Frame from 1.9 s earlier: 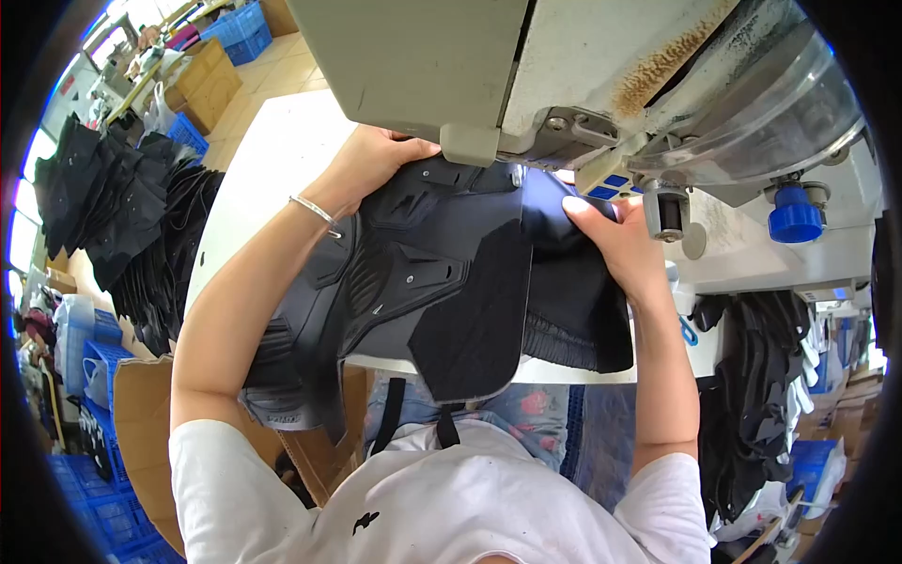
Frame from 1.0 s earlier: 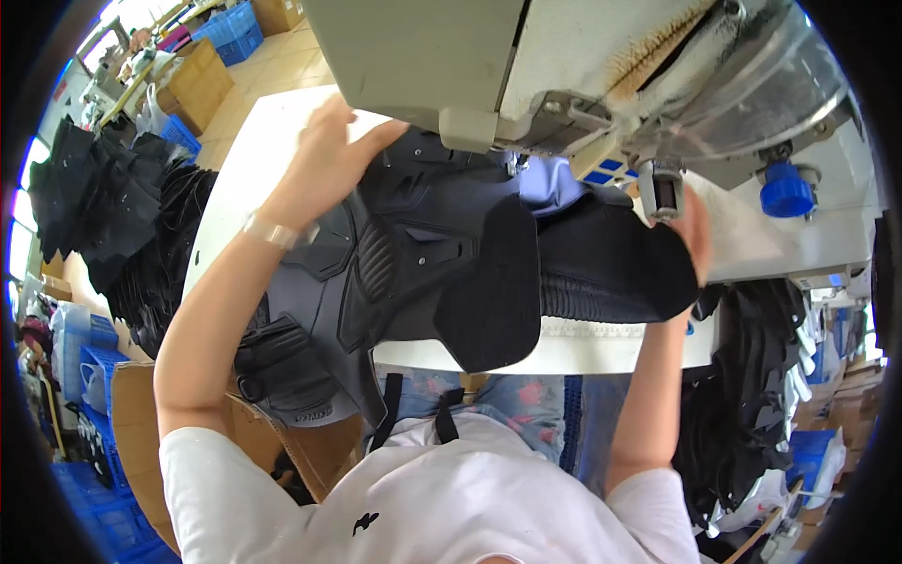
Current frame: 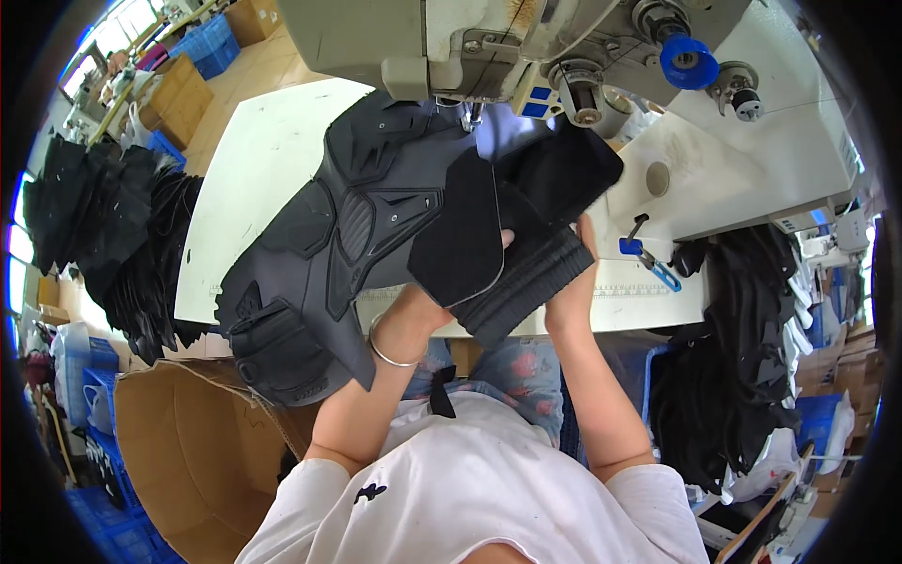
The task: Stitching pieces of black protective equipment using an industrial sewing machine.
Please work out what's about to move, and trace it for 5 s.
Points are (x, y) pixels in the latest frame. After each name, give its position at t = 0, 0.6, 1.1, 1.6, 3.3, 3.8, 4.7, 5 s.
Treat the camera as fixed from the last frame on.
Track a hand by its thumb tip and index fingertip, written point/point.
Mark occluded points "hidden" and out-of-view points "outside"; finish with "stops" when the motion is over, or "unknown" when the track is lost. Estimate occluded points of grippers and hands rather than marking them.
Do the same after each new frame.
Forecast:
black molded protective panel with fabric cuff: (397, 220) (401, 229) (368, 200) (376, 212) (398, 218) (395, 208) (387, 193) (389, 195)
left hand: (506, 241)/(503, 218) (494, 369)/(511, 371) (436, 260)/(439, 223) (432, 275)/(438, 232) (459, 269)/(467, 243) (468, 249)/(474, 220) (449, 253)/(457, 226) (456, 251)/(465, 229)
right hand: (547, 229)/(557, 202) (525, 246)/(537, 223) (488, 265)/(513, 242) (489, 262)/(515, 242) (514, 255)/(531, 231) (507, 239)/(526, 218) (497, 241)/(518, 220) (505, 238)/(520, 217)

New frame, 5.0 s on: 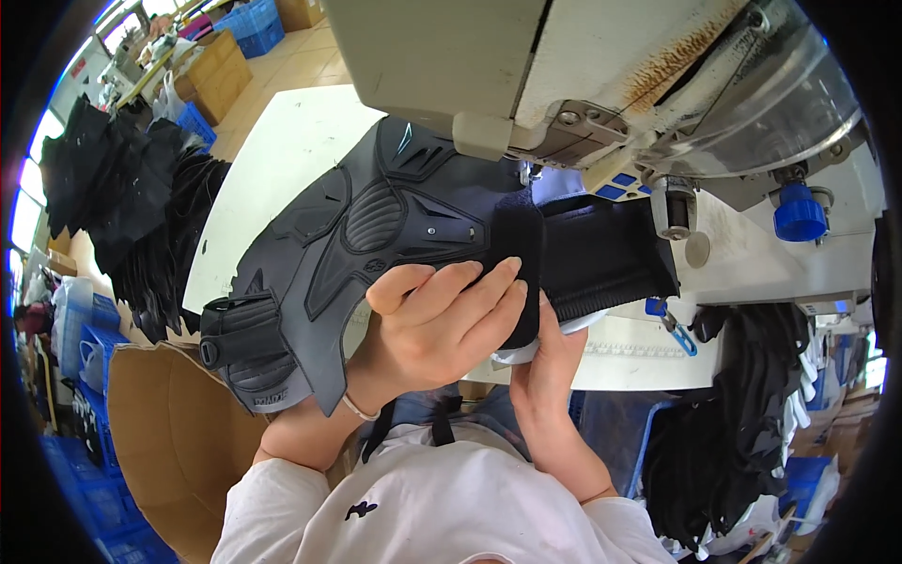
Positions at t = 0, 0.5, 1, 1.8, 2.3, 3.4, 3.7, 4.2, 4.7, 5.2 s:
black molded protective panel with fabric cuff: (430, 231) (434, 217) (457, 183) (429, 195) (436, 163) (435, 157) (426, 173) (346, 277) (82, 398) (143, 421)
left hand: (494, 308)/(508, 288) (501, 302)/(511, 283) (494, 234)/(490, 216) (492, 289)/(510, 265) (465, 263)/(483, 243) (451, 238)/(480, 226) (438, 237)/(478, 213) (266, 288)/(267, 258) unknown
right hand: (541, 293)/(557, 270) (546, 291)/(559, 266) (520, 288)/(548, 269) (532, 292)/(546, 266) (505, 290)/(528, 265) (512, 283)/(538, 257) (505, 289)/(535, 261) (409, 378)/(419, 334) (428, 383)/(417, 362) (445, 370)/(439, 359)

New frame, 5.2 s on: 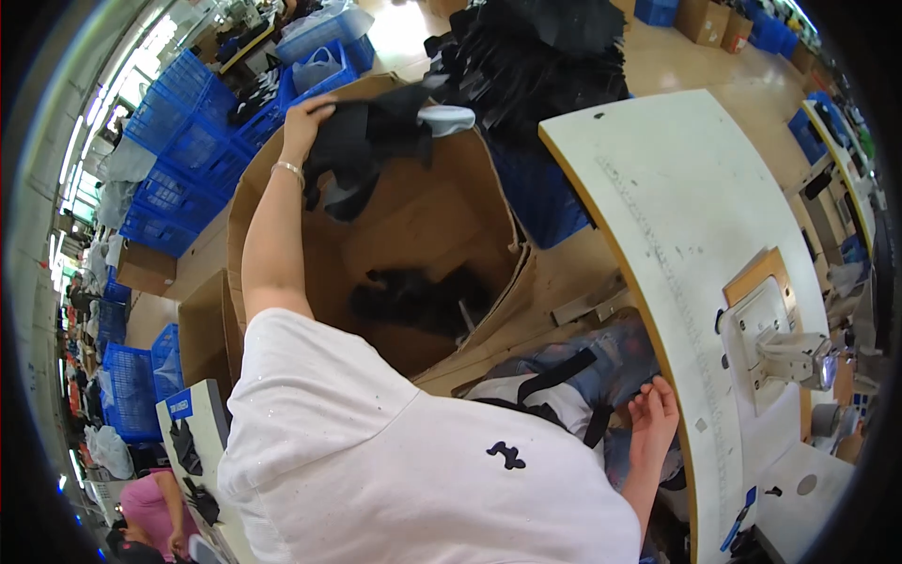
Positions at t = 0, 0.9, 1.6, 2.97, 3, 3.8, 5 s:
black molded protective panel: hidden outside outside (767, 234) stops
black fabric piece with ribbed elastic cuff: hidden hidden hidden hidden hidden (686, 548) (763, 437)
left hand: (330, 110)/(334, 100) outside (683, 9)/(676, 16) (685, 373)/(669, 384) (686, 379)/(671, 388) (716, 541)/(713, 534) (793, 389)/(777, 409)
right hand: (654, 390)/(656, 379) (638, 401)/(633, 392) (641, 401)/(638, 390) unknown

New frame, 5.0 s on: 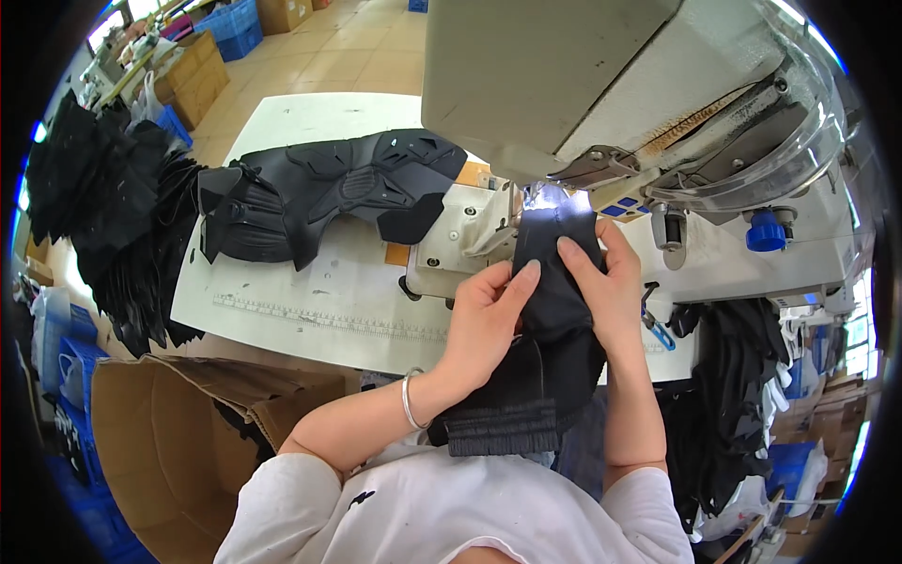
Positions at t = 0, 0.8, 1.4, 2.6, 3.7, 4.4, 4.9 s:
black molded protective panel: (345, 186) (342, 224) (378, 323) (394, 319) (398, 323) (407, 326) (366, 301)
black fabric piece with ribbed elastic cuff: (550, 331) (543, 319) (539, 328) (544, 327) (550, 319) (574, 313) (556, 313)
left hand: (531, 265)/(537, 294) (412, 169)/(420, 135) (445, 205)/(444, 181) (448, 207)/(440, 191) (454, 204)/(443, 190) (457, 199)/(446, 189) (446, 171)/(452, 174)
right hand: (563, 239)/(565, 236) (555, 233)/(551, 213) (552, 234)/(549, 215) (557, 230)/(558, 213) (560, 225)/(570, 240) (563, 235)/(576, 231) (559, 244)/(574, 224)

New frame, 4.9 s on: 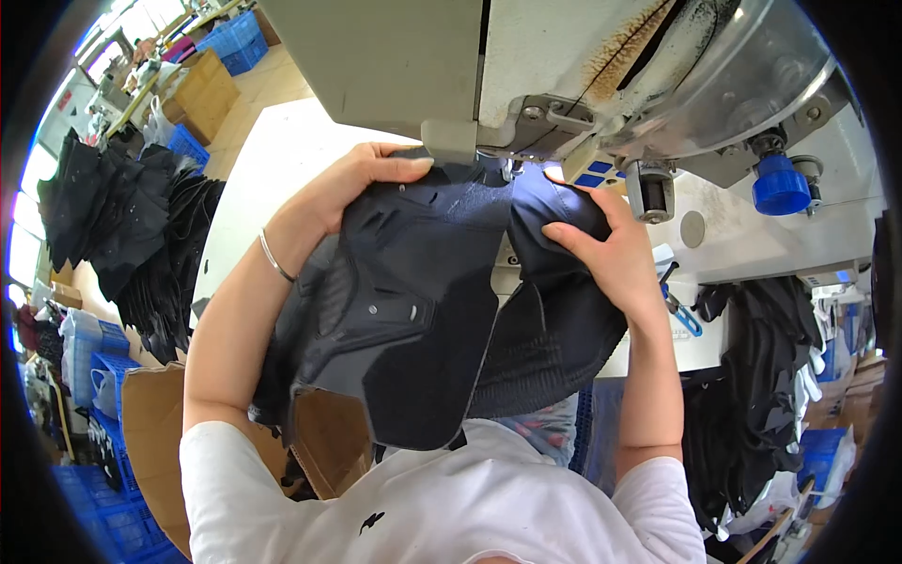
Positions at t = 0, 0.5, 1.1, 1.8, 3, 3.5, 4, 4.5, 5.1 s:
black molded protective panel: (352, 300) (382, 321) (392, 318) (388, 298) (391, 274) (388, 270) (390, 262) (383, 256) (384, 249)
black fabric piece with ribbed elastic cuff: (557, 303) (567, 307) (570, 298) (571, 292) (568, 275) (566, 267) (576, 265) (578, 270) (570, 250)
left hand: (424, 161)/(435, 163) (428, 180)/(426, 180) (432, 180)/(432, 175) (434, 158)/(435, 164) (442, 146)/(444, 155) (437, 136)/(431, 144) (428, 126)/(422, 116) (443, 368)/(450, 368) (540, 318)/(526, 292)
right hand: (553, 228)/(571, 204) (554, 229)/(568, 205) (558, 230)/(564, 196) (556, 216)/(563, 189) (551, 191)/(579, 196) (554, 183)/(567, 188) (581, 204)/(588, 186) (584, 335)/(577, 273) (582, 289)/(561, 270)

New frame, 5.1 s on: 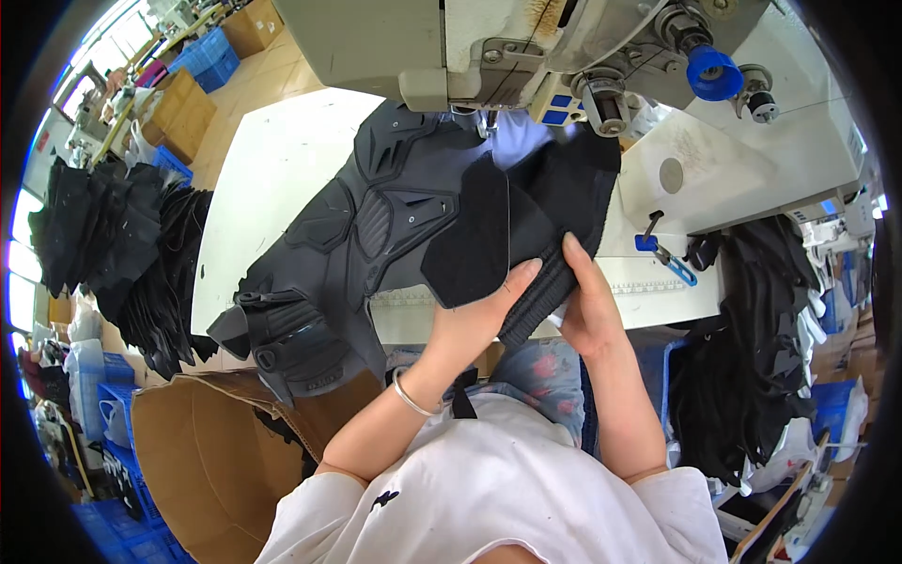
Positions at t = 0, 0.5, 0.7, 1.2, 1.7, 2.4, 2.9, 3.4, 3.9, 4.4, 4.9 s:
black molded protective panel: (378, 223) (370, 173) (376, 220) (365, 222) (366, 230) (368, 218) (309, 245) (364, 193) (362, 183) (374, 162) (373, 143)
black fabric piece with ribbed elastic cuff: (555, 204) (555, 213) (563, 205) (566, 212) (568, 204) (576, 193) (558, 210) (565, 202) (571, 197) (560, 209) (556, 206)
left hand: (534, 269)/(518, 248) (420, 221)/(449, 185) (465, 250)/(476, 230) (465, 250)/(472, 234) (480, 264)/(488, 240) (488, 240)/(494, 219) (449, 159)/(436, 145) (470, 246)/(481, 224) (478, 248)/(486, 226) (444, 225)/(472, 190) (436, 209)/(462, 178)
right hand: (571, 241)/(550, 228) (522, 265)/(538, 235) (522, 265)/(530, 236) (524, 263)/(529, 237) (537, 260)/(539, 233) (548, 235)/(550, 209) (509, 245)/(527, 220) (516, 245)/(522, 220) (523, 241)/(525, 218) (493, 244)/(503, 214) (480, 237)/(498, 210)

